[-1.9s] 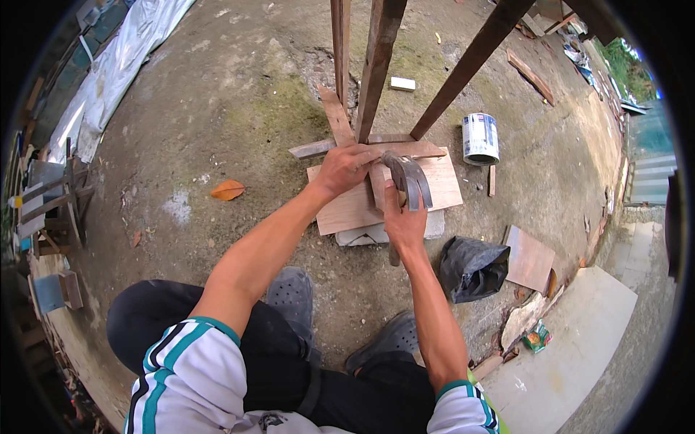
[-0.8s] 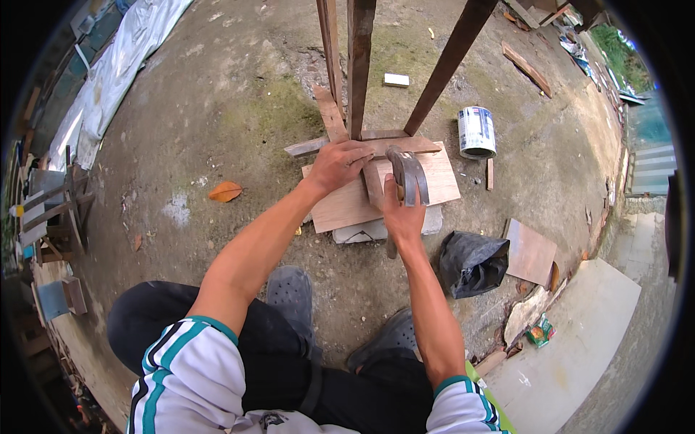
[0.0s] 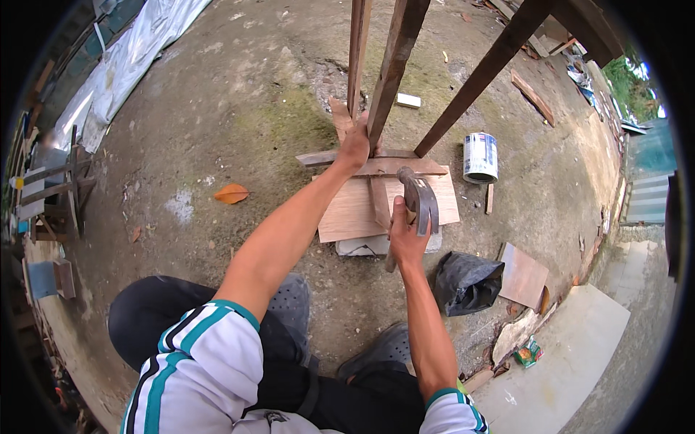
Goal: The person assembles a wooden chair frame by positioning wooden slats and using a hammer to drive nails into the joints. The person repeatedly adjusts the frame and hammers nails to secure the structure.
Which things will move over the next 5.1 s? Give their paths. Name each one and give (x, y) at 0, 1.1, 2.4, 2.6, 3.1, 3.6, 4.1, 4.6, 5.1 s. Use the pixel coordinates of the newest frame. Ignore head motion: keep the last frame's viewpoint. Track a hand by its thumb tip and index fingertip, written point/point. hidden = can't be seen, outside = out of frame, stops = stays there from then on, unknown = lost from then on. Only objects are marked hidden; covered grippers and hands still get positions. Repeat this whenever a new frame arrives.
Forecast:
claw hammer with wooden handle: (414, 208) (408, 203) (438, 231) (414, 223) (398, 207) (395, 224) (398, 230) (408, 240) (412, 242)
wooden chair frame: (395, 60) (395, 62) (391, 62) (399, 63) (383, 38) (405, 67) (421, 80) (448, 101) (434, 92)
left hand: (362, 111)/(378, 136) (375, 123)/(380, 137) (361, 105)/(380, 134) (371, 83)/(400, 125) (374, 68)/(383, 106) (377, 99)/(391, 137) (393, 121)/(389, 148) (416, 153)/(400, 169) (411, 156)/(398, 170)
right hand: (398, 201)/(401, 196) (399, 204)/(400, 200) (429, 225)/(426, 229) (405, 218)/(402, 226) (385, 197)/(379, 206) (381, 210)/(375, 221) (389, 220)/(390, 230) (406, 227)/(400, 243) (405, 231)/(407, 243)

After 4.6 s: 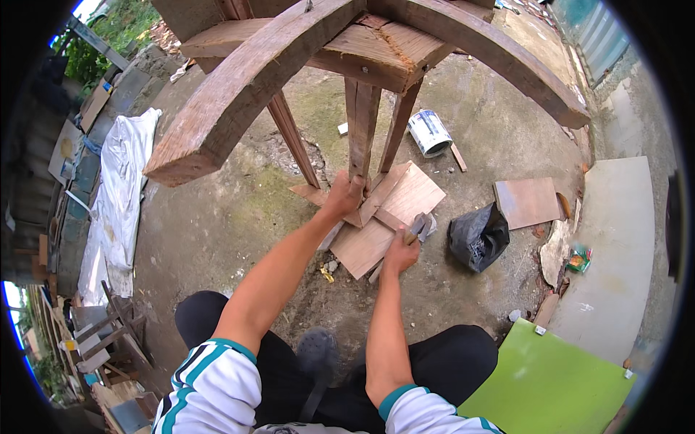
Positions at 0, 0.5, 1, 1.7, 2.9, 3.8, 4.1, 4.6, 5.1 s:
claw hammer with wooden handle: (410, 233) (415, 233) (417, 229) (398, 230) (401, 228) (405, 225) (398, 223) (411, 227) (432, 238)
wooden chair frame: (362, 122) (350, 121) (355, 118) (384, 114) (361, 109) (350, 111) (361, 106) (353, 108) (354, 110)
left hand: (360, 176)/(365, 190) (361, 178)/(366, 191) (368, 202)/(359, 199) (370, 202)/(363, 197) (369, 200)/(360, 201) (365, 198)/(356, 203) (370, 198)/(360, 202) (365, 198)/(355, 202) (365, 196)/(356, 201)
right hand: (402, 226)/(407, 239) (404, 228)/(413, 236) (404, 228)/(412, 234) (388, 225)/(387, 235) (397, 227)/(396, 233) (397, 226)/(395, 237) (393, 225)/(391, 234) (398, 224)/(394, 236) (405, 225)/(401, 234)

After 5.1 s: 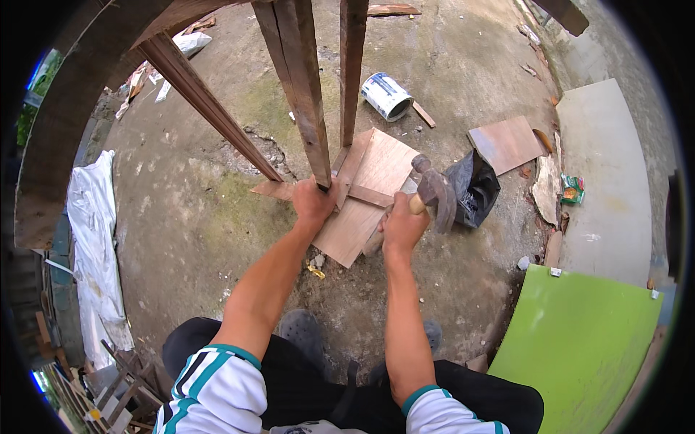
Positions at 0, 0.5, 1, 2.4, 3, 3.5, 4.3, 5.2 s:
claw hammer with wooden handle: (419, 203) (383, 194) (421, 191) (397, 186) (384, 184) (368, 190) (440, 253) hidden
wooden chair frame: (302, 87) (307, 82) (296, 86) (298, 92) (297, 87) (333, 87) (297, 76) (91, 178)
left hand: (334, 175)/(326, 184) (340, 175)/(331, 185) (332, 177)/(324, 187) (336, 178)/(325, 184) (337, 175)/(325, 183) (345, 176)/(334, 182) (334, 99)/(325, 116) (71, 172)/(90, 192)
right hand: (386, 196)/(384, 207) (373, 201)/(373, 210) (393, 190)/(390, 201) (377, 192)/(379, 194) (373, 195)/(376, 205) (373, 198)/(380, 200) (436, 257)/(442, 252) (285, 85)/(300, 91)

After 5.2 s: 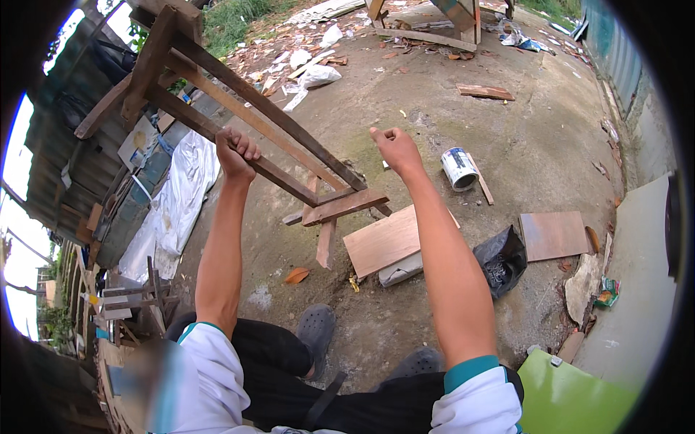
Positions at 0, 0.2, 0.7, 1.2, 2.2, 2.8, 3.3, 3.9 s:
wooden chair frame: (239, 136) (228, 159) (243, 194) (263, 180) (314, 136) (328, 119) (347, 122) (406, 141)
left hand: (228, 125)/(234, 143) (206, 151)/(213, 167) (206, 197)/(215, 207) (224, 183)/(233, 195) (306, 143)/(307, 160) (340, 126)/(342, 146) (359, 131)/(362, 146) (418, 154)/(408, 170)
right hand: (373, 136)/(385, 143) (311, 163)/(334, 170) (335, 185)/(344, 192) (374, 176)/(370, 176) (412, 195)/(414, 205) (419, 190)/(431, 180) (461, 221)/(471, 219) (455, 324)/(473, 319)

